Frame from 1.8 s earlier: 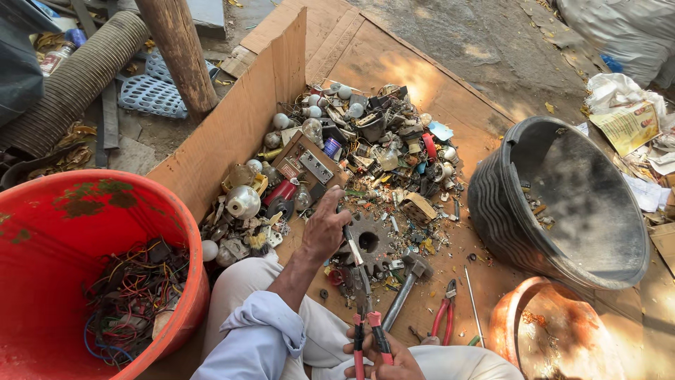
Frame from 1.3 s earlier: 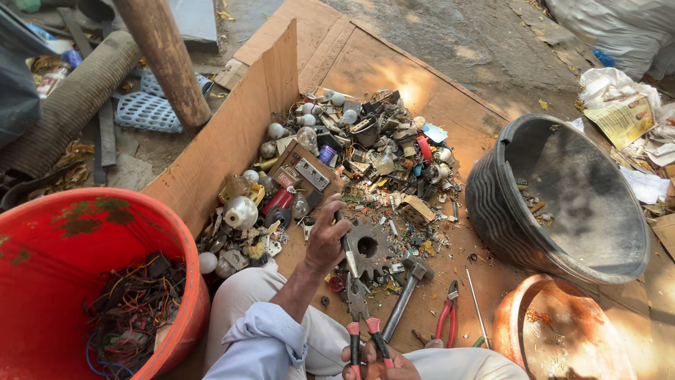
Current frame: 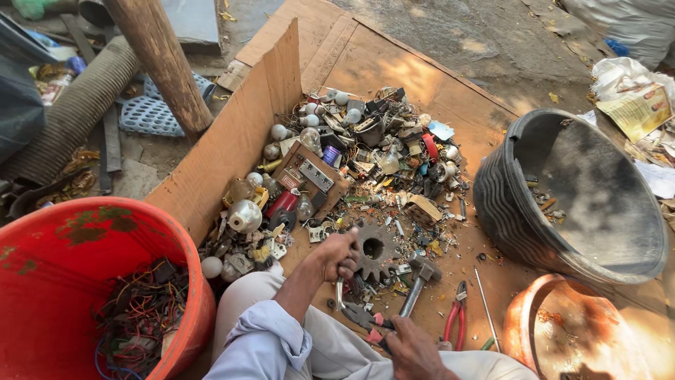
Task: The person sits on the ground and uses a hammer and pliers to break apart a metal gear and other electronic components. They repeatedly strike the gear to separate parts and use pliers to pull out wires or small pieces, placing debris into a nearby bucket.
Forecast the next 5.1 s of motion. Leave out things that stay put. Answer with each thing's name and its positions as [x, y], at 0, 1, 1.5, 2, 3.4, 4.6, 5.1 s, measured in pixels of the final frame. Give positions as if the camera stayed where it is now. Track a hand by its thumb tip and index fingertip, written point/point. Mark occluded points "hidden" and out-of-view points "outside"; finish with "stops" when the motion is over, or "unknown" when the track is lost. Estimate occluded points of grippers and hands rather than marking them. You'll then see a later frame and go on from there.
pliers with pink and black handles: [373, 326] [359, 323] [404, 315] [394, 302] [402, 298] [378, 310] [397, 290]
small metal plug component: [340, 292] [329, 284] [387, 267] [379, 249] [362, 257] [342, 226] [356, 237]
left hand: [353, 228]/[355, 247] [331, 211]/[335, 225] [299, 190]/[303, 201] [384, 251]/[389, 257] [365, 256]/[367, 251] [335, 213]/[343, 219] [360, 225]/[356, 233]
right hand: [389, 349]/[384, 332] [365, 342]/[360, 329] [399, 347]/[397, 327] [380, 345]/[368, 316] [399, 343]/[393, 337] [379, 347]/[367, 317] [381, 332]/[372, 313]

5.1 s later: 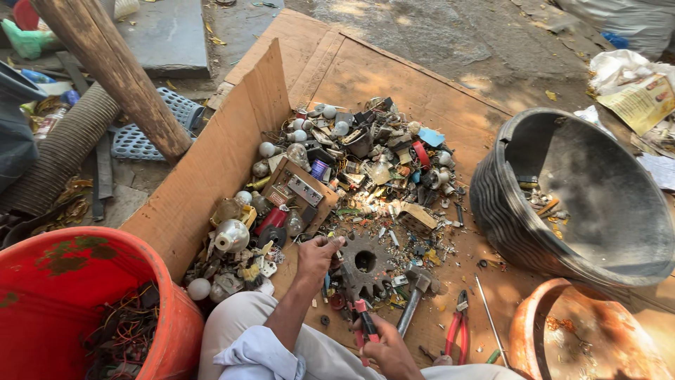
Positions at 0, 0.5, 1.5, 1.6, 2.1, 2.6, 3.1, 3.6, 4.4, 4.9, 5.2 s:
pliers with pink and black handles: [361, 307] [363, 306] [343, 345] [344, 345] [365, 342] [365, 342] [365, 342] [365, 342] [365, 342] [344, 320] [399, 291]
small metal plug component: [336, 251] [340, 248] [331, 244] [333, 245] [377, 302] [389, 322] [394, 334] [351, 258] [302, 230] [296, 232] [286, 221]
left hand: [341, 238]/[338, 246] [347, 242]/[342, 250] [325, 233]/[339, 240] [327, 235]/[340, 242] [377, 308]/[381, 299] [380, 323]/[386, 311] [393, 342]/[400, 325] [353, 264]/[361, 254] [287, 221]/[298, 223] [283, 220]/[295, 224] [287, 220]/[298, 228]
right hand: [364, 349]/[356, 329] [367, 347]/[362, 333] [364, 366]/[358, 352] [363, 367]/[359, 352] [387, 311]/[381, 299] [394, 330]/[395, 318] [392, 332]/[390, 321] [421, 317]/[426, 307] [379, 275]/[380, 269] [355, 335]/[355, 318] [422, 303]/[422, 300]

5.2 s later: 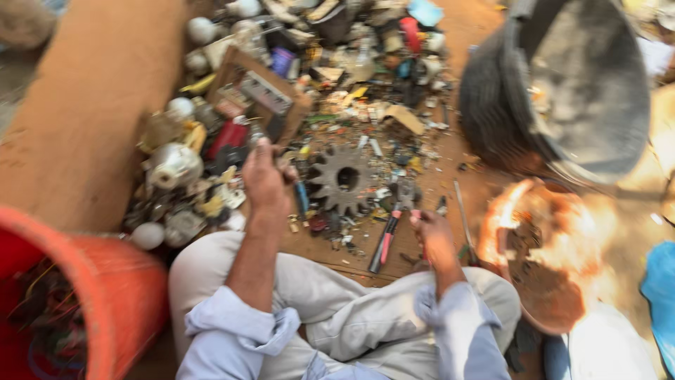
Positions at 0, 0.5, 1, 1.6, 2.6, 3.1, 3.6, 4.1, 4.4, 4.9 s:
pliers with pink and black handles: [399, 216] [410, 222] [425, 229] stops
small metal plug component: [259, 141] [282, 161] [303, 178] [311, 182] [325, 191] [303, 179] [316, 185] [331, 197] [332, 201] [332, 204]
green-handled screwdriver: hidden hidden hidden [349, 234] [337, 214] [333, 226] [333, 218] stops
left hand: [261, 141]/[276, 149] [281, 146]/[296, 156] [294, 161]/[307, 163] [301, 161]/[315, 162] [317, 174]/[331, 181] [285, 162]/[305, 166] [298, 166]/[317, 171] [315, 174]/[331, 182] [317, 175]/[332, 185] [323, 177]/[337, 190]
right hand: [411, 219]/[410, 215] [406, 211]/[408, 205] [388, 216]/[390, 215] [350, 245]/[348, 229] [334, 218]/[335, 204] [343, 236]/[331, 224] [338, 230]/[332, 216] [341, 225]/[335, 215] stops

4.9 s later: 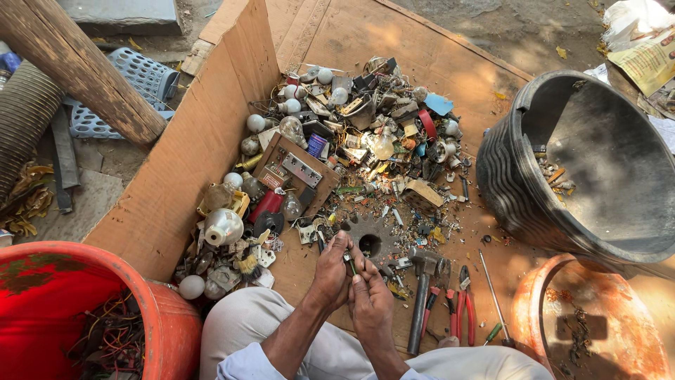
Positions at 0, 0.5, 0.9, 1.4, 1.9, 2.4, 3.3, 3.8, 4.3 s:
small metal plug component: [347, 258] [361, 264] [362, 266] [363, 269] [365, 275] [363, 273] [344, 240] [348, 256] [352, 263]
green-handled screwdriver: [353, 272] [366, 275] [397, 292] [386, 284] [383, 284] [379, 284] [371, 277] [374, 281] [368, 276]
left hand: [340, 232]/[352, 244] [359, 240]/[366, 250] [382, 261]/[370, 258] [382, 265]/[364, 267] [380, 268]/[365, 273] [380, 267]/[361, 273] [342, 228]/[336, 248] [367, 245]/[346, 259] [366, 246]/[350, 259]
right hand: [357, 277]/[352, 268] [368, 281]/[361, 269] [400, 305]/[400, 288] [394, 299]/[391, 284] [389, 298]/[387, 282] [383, 294]/[382, 281] [376, 297]/[377, 282] [383, 297]/[381, 283] [371, 285]/[371, 285]

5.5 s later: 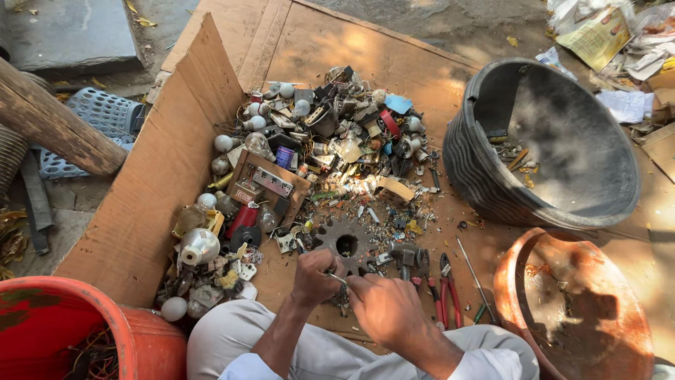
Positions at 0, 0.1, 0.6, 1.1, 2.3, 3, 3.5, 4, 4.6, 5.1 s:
small metal plug component: [329, 273] [333, 275] [336, 274] [326, 269] hidden [330, 269] [346, 270] [348, 266] [351, 261] [334, 241]
green-handled screwdriver: [342, 281] [342, 281] [341, 281] [339, 281] hidden [344, 281] [356, 272] [365, 277] [373, 282] [351, 317]
left hand: [340, 263]/[330, 270] [343, 269]/[335, 274] [346, 270]/[336, 273] [340, 252]/[325, 267] [350, 268]/[339, 273] [344, 257]/[330, 268] [355, 274]/[344, 268] [359, 282]/[360, 281] [358, 263]/[359, 255] [330, 252]/[330, 237]
right hand: [351, 296]/[351, 289] [349, 295]/[353, 291] [352, 292]/[350, 280] [342, 293]/[341, 277] [353, 288]/[348, 275] [351, 296]/[351, 284] [358, 276]/[357, 269] [361, 287]/[367, 287] [378, 279]/[371, 274] [349, 326]/[350, 319]

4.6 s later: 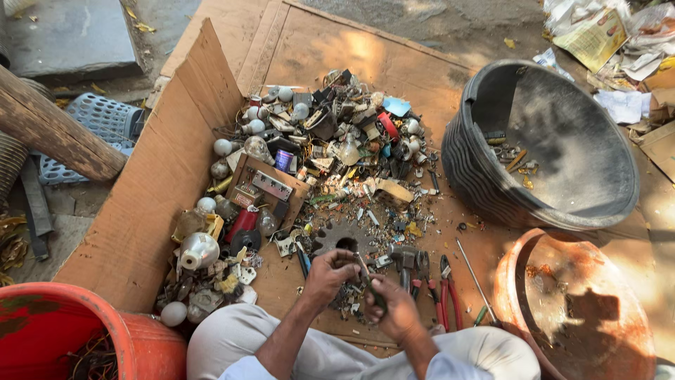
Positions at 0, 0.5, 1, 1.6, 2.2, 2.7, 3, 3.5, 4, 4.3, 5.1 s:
small metal plug component: [350, 264] [333, 244] [325, 253] [326, 251] [323, 255] [329, 252] stops
green-handled screwdriver: [372, 285] [350, 320] [352, 334] stops
metal-handled hammer: [405, 278] [405, 278] [409, 284] [383, 276] [314, 268] [322, 276] [322, 279] [387, 308] [333, 314] [307, 298] [354, 307]
left hand: [357, 266]/[358, 258] [329, 255]/[329, 239] [323, 258]/[321, 254] [323, 259]/[320, 255] [325, 259]/[324, 260] [326, 259]/[322, 260] [327, 259]/[324, 260] [326, 258]/[322, 254] [320, 262]/[321, 258] [323, 264]/[322, 260] [321, 260]/[321, 247]
right hand: [377, 281]/[370, 277] [348, 329]/[349, 322] [396, 294]/[409, 286] [380, 277]/[383, 282] [349, 286]/[361, 280] [356, 286]/[366, 280] [352, 283]/[363, 278] [391, 282]/[389, 290] [358, 293]/[367, 293] [348, 290]/[359, 279] [373, 292]/[378, 300]

